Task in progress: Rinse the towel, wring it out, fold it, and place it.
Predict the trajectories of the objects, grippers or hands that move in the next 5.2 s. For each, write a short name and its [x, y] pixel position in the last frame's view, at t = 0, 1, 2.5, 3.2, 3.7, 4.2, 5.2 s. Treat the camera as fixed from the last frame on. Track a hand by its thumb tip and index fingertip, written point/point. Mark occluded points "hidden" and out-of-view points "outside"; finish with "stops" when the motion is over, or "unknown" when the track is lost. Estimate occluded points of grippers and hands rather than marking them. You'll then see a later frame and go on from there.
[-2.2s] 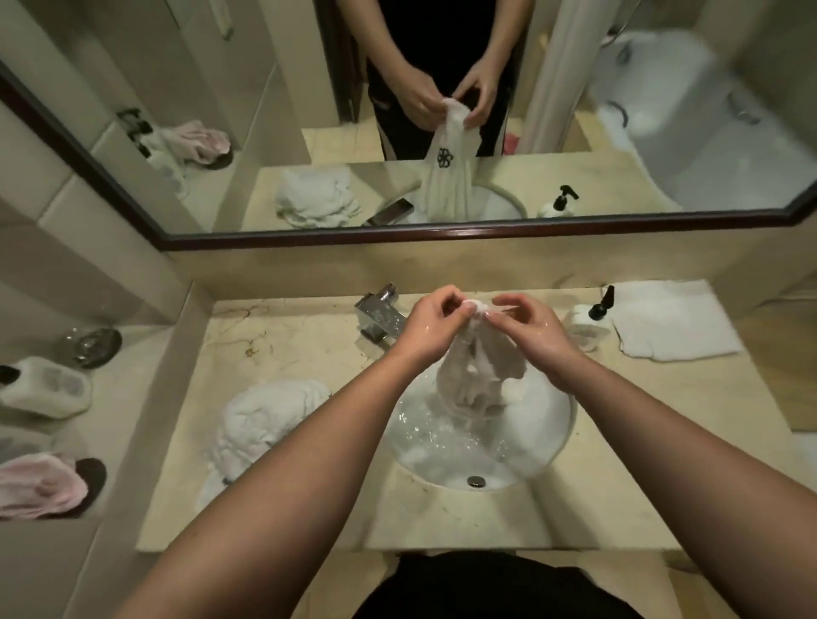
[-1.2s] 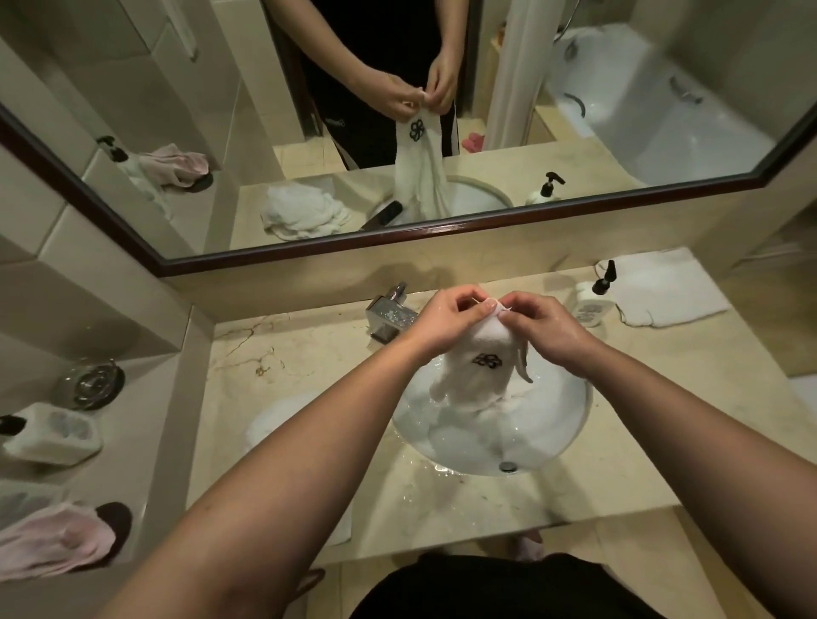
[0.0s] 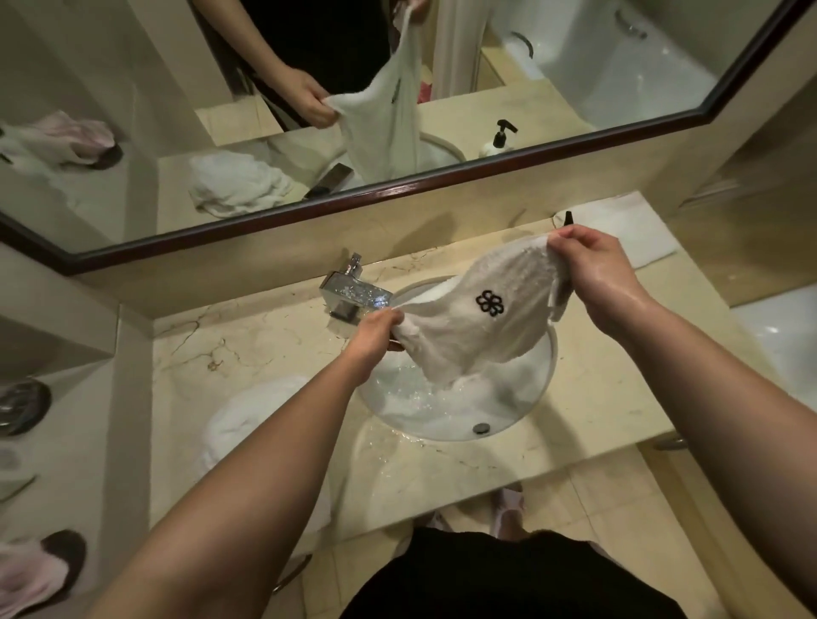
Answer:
wet white towel with black flower logo: [485, 315] [512, 273] [499, 298] [497, 284] [480, 287] [503, 269] [525, 234]
left hand: [397, 316]/[407, 326] [484, 182]/[491, 188] [456, 232]/[482, 259] [481, 217]/[499, 236] [501, 250]/[482, 259] [512, 248]/[504, 231] [525, 158]/[507, 175]
right hand: [553, 235]/[544, 246] [491, 251]/[482, 253] [485, 248]/[472, 262] [512, 233]/[469, 259] [541, 200]/[512, 251] [526, 203]/[488, 249] [497, 131]/[468, 196]

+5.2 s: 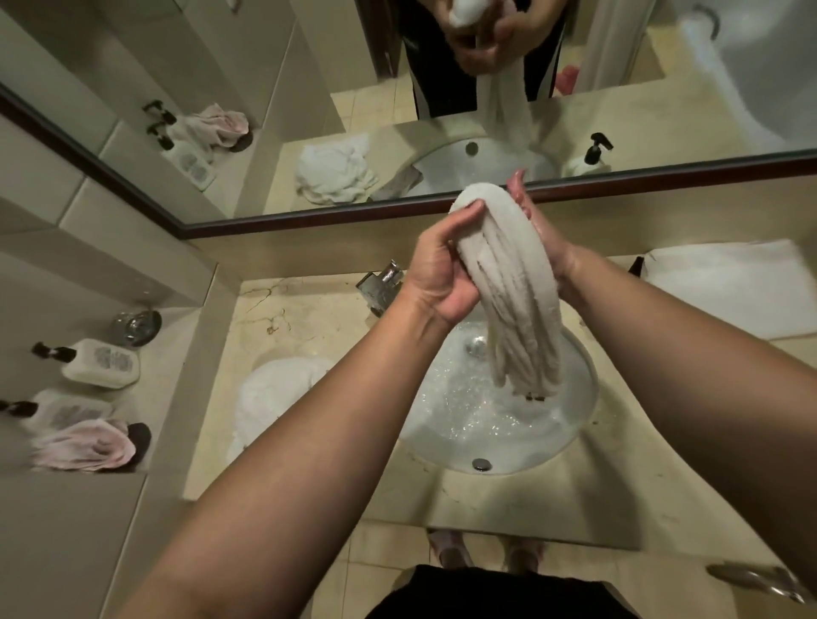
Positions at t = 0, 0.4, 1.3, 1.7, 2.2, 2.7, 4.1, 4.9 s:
wet white towel with black flower logo: [514, 287] [502, 327] [501, 343] [477, 332] [488, 347] [457, 337] [461, 340] [473, 340]
left hand: [505, 211]/[515, 217] [479, 250]/[470, 261] [496, 241]/[487, 246] [478, 307]/[468, 300] [452, 275]/[480, 258] [459, 302]/[458, 286] [460, 309]/[460, 295] [495, 321]/[505, 328]
right hand: [503, 171]/[465, 234] [471, 327]/[463, 318] [465, 311]/[460, 319] [469, 351]/[470, 343] [464, 348]/[460, 345] [447, 362]/[450, 352] [450, 364]/[454, 357] [445, 292]/[443, 301]

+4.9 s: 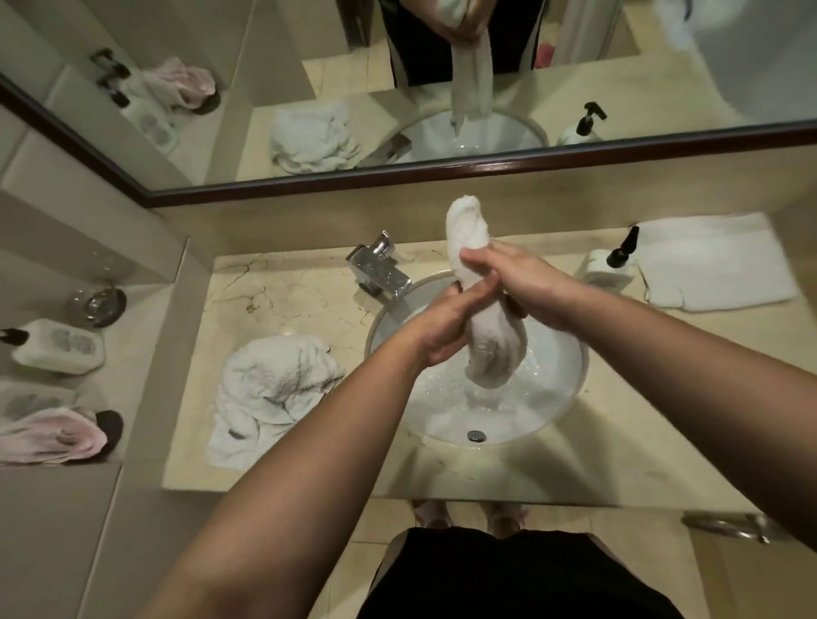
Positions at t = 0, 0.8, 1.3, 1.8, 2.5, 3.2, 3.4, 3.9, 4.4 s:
wet white towel with black flower logo: [486, 306] [478, 280] [471, 300] [500, 264] [467, 288] [468, 276] [450, 273] [450, 295] [447, 299]
left hand: [516, 284]/[515, 296] [456, 221]/[456, 241] [458, 276]/[454, 280] [476, 230]/[493, 223] [467, 266]/[460, 270] [456, 232]/[466, 231] [424, 201]/[468, 185] [450, 259]/[448, 247] [443, 267]/[440, 268]
right hand: [458, 257]/[453, 268] [474, 313]/[462, 311] [475, 327]/[480, 312] [509, 295]/[488, 301] [467, 328]/[463, 316] [467, 318]/[461, 314] [458, 307]/[446, 312] [451, 330]/[457, 335] [440, 320]/[455, 307]

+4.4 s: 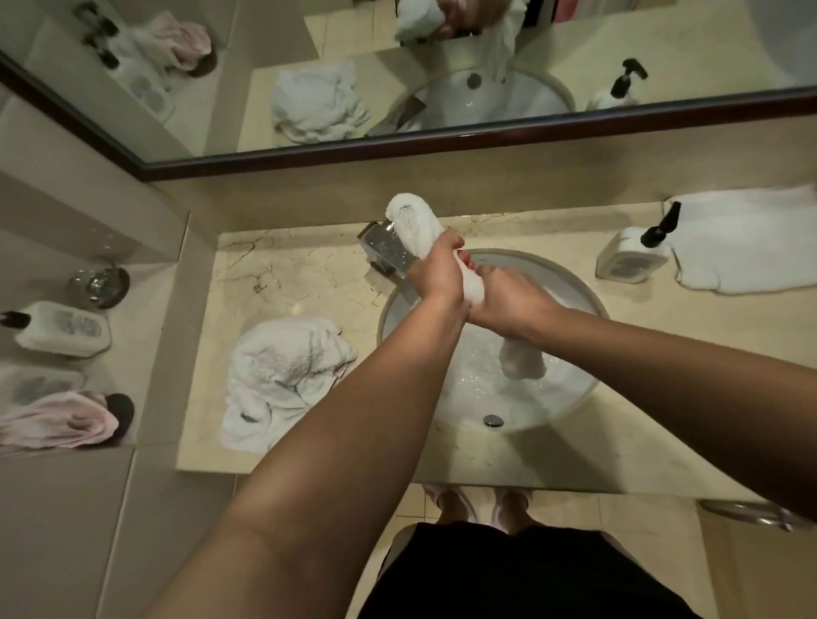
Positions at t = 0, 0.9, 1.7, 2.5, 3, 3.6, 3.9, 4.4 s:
wet white towel with black flower logo: [470, 283] [519, 261] [496, 266] [547, 246] [461, 261] [456, 265] [496, 282] [528, 284]
left hand: [466, 249]/[464, 251] [515, 232]/[531, 219] [525, 266]/[512, 266] [540, 170]/[551, 162] [500, 278]/[497, 277] [505, 245]/[500, 262] [504, 259]/[492, 242] [543, 266]/[556, 245]
right hand: [461, 307]/[478, 293] [539, 181]/[511, 230] [526, 320]/[534, 302] [569, 281]/[533, 301] [495, 332]/[498, 322] [479, 308]/[489, 261] [572, 227]/[548, 244] [555, 281]/[495, 276]

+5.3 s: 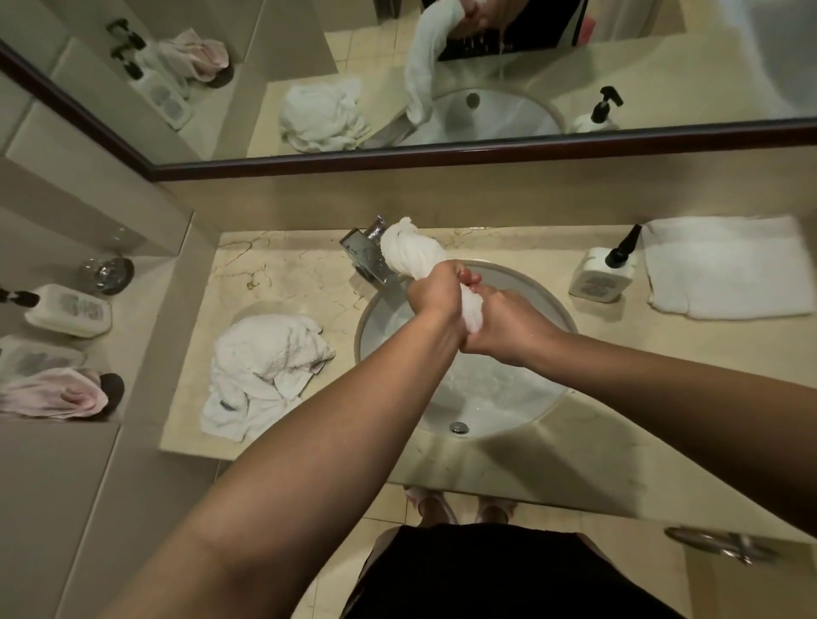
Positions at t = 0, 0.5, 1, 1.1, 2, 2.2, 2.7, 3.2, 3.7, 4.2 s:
wet white towel with black flower logo: [434, 262] [443, 265] [408, 259] [419, 271] [399, 267] [401, 272] [445, 261] [443, 248] [424, 259] [453, 289]
left hand: [465, 289]/[464, 283] [440, 232]/[468, 228] [444, 222]/[460, 195] [453, 253]/[462, 231] [432, 283]/[428, 285] [442, 289]/[438, 292] [427, 196]/[533, 190] [476, 270]/[469, 263] [461, 279]/[461, 274] [406, 244]/[458, 260]
right hand: [459, 338]/[466, 301] [443, 325]/[437, 309] [426, 325]/[405, 322] [413, 345]/[418, 335] [419, 347]/[436, 315] [433, 363]/[446, 325] [458, 314]/[421, 320] [458, 347]/[463, 339] [450, 329]/[473, 316] [462, 369]/[491, 320]

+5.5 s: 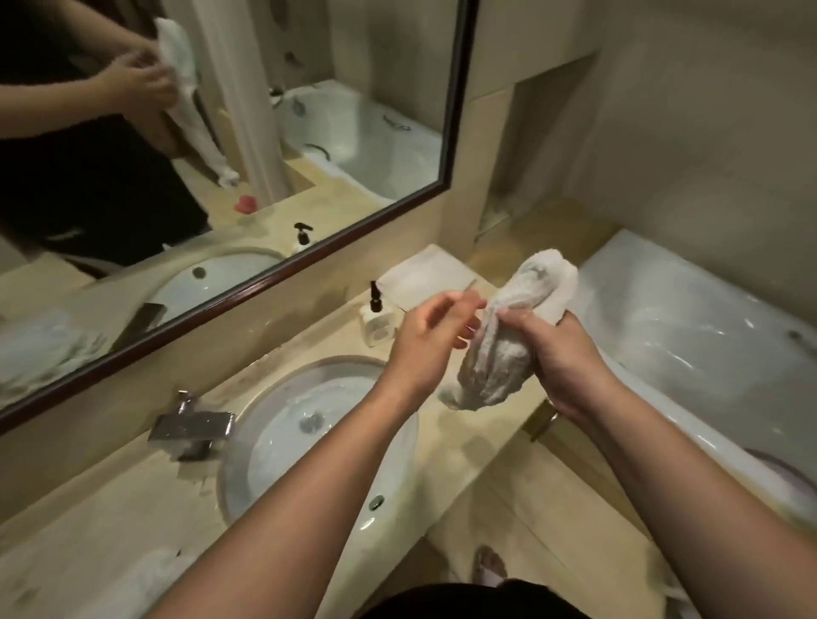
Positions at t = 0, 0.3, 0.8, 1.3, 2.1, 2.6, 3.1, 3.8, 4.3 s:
wet white towel with black flower logo: [511, 332] [584, 345] [692, 373] [752, 384] [744, 402] [749, 406] [744, 398] [802, 398] [793, 394]
left hand: [474, 292]/[482, 303] [541, 291]/[552, 307] [697, 306]/[692, 322] [706, 303]/[708, 330] [692, 342]/[681, 359] [742, 334]/[715, 338] [733, 332]/[710, 309] [813, 348]/[782, 340] [713, 303]/[716, 325]
right hand: [499, 308]/[492, 310] [611, 312]/[587, 321] [736, 313]/[732, 324] outside/[790, 355] outside outside [799, 366]/[747, 367] outside/[798, 344] outside

